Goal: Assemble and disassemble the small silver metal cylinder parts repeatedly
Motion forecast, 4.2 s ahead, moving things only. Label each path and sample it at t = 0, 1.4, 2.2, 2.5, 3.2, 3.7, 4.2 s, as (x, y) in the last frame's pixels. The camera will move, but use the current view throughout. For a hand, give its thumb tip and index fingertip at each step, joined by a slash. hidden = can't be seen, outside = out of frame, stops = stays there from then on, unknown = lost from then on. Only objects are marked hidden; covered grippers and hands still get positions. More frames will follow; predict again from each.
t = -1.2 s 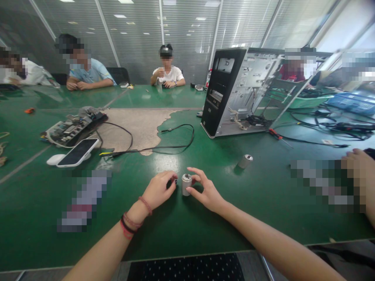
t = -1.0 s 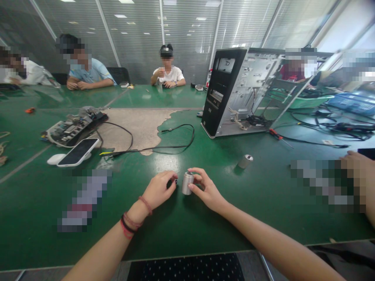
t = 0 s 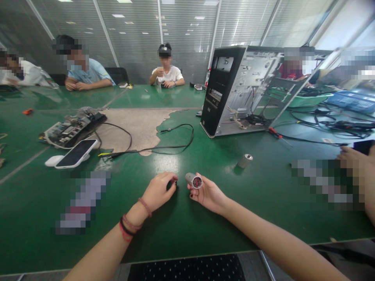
silver metal cylinder: (194, 181) (196, 179) (187, 189) (184, 187) stops
left hand: (174, 184)/(178, 183) (174, 183)/(178, 184) (175, 182)/(180, 182) (175, 182)/(179, 181) (183, 194)/(186, 184) stops
right hand: (195, 173)/(189, 180) (198, 173)/(193, 177) (189, 194)/(189, 174) (188, 195)/(185, 174) (189, 197)/(185, 171) (188, 187)/(184, 184) (187, 186)/(184, 184)

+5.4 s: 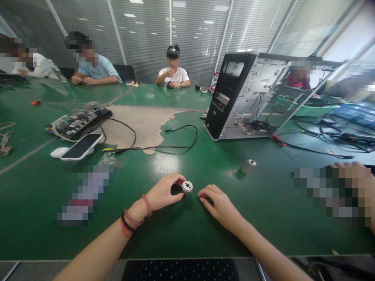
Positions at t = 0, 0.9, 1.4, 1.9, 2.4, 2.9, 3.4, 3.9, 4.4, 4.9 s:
silver metal cylinder: (187, 187) (186, 187) (259, 178) (258, 186) stops
tiny metal insert: hidden hidden (199, 198) (199, 198) (199, 198) (216, 186) (264, 178) (266, 178) (265, 176) hidden
left hand: (183, 194)/(188, 184) (170, 182)/(177, 180) stops
right hand: (203, 197)/(199, 199) (186, 194)/(185, 184) (254, 180)/(260, 174) (258, 187)/(260, 182) (222, 194)/(221, 184) (221, 189)/(218, 187) (268, 180)/(265, 179) (269, 180)/(266, 178) (269, 177)/(267, 176) (255, 163)/(251, 158)

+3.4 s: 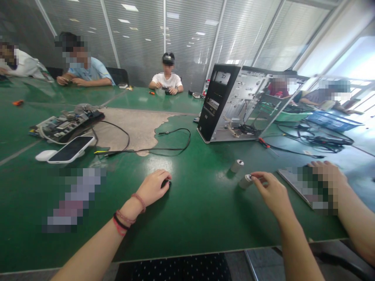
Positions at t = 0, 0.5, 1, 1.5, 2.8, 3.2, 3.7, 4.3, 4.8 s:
silver metal cylinder: (237, 166) (237, 166) (237, 166) (237, 166) (195, 171) (186, 184) (184, 186) stops
left hand: (168, 183)/(171, 182) (168, 183)/(172, 182) (168, 183)/(171, 182) (168, 183)/(171, 182) (169, 183)/(175, 180) (173, 186)/(178, 184) (180, 195)/(182, 186) (182, 197)/(184, 187) (182, 191)/(180, 190)
right hand: (254, 178)/(252, 177) (255, 178)/(253, 177) (255, 176)/(253, 175) (243, 163)/(240, 159) (197, 178)/(196, 168) (186, 192)/(185, 181) (183, 195)/(183, 184) (184, 197)/(185, 180) (186, 188)/(186, 177)

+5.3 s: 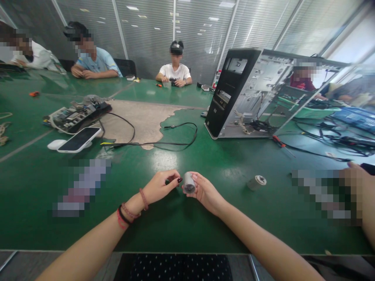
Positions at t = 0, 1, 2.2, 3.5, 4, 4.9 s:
left hand: (181, 180)/(180, 185) (179, 179)/(179, 185) (178, 180)/(181, 182) (181, 188)/(186, 180) stops
right hand: (193, 176)/(188, 175) (196, 172)/(190, 177) (185, 192)/(185, 179) (186, 192)/(187, 176) (186, 189)/(186, 179) (188, 181)/(184, 179)

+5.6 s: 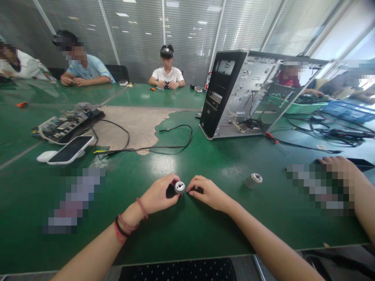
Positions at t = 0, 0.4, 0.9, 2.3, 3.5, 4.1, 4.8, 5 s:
silver metal cylinder: (180, 188) (179, 188) (179, 190) (184, 183) (245, 165) stops
tiny metal insert: (187, 192) (189, 194) (189, 194) (189, 194) (189, 194) (189, 194) (254, 156) (250, 158)
left hand: (177, 195)/(181, 185) (177, 196)/(181, 186) (174, 184)/(173, 183) (168, 179)/(169, 181) (167, 181)/(169, 182) stops
right hand: (191, 193)/(188, 193) (193, 197)/(186, 192) (189, 191)/(185, 188) (186, 188)/(186, 178) (251, 159)/(256, 150) (189, 200)/(187, 195) (257, 156)/(255, 155) (252, 159)/(251, 159)

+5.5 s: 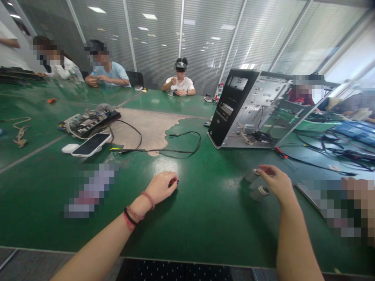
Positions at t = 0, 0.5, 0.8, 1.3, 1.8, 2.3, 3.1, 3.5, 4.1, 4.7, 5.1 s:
silver metal cylinder: (260, 193) (261, 193) (262, 193) (250, 189) (191, 186) stops
left hand: (176, 182)/(178, 184) (175, 184)/(178, 184) (176, 184)/(178, 185) (177, 185)/(180, 181) (176, 185)/(180, 184) (186, 189)/(189, 187) (190, 194)/(187, 190) (190, 192)/(187, 190) (190, 191)/(188, 189) (185, 193)/(192, 188) (190, 198)/(190, 186)
right hand: (259, 170)/(260, 169) (258, 190)/(263, 181) (255, 195)/(267, 185) (245, 195)/(257, 184) (191, 187)/(193, 176) (195, 179)/(195, 177) (194, 180)/(187, 186) (194, 179)/(188, 186) (194, 179)/(188, 184) (196, 181)/(199, 176) (190, 192)/(193, 181)

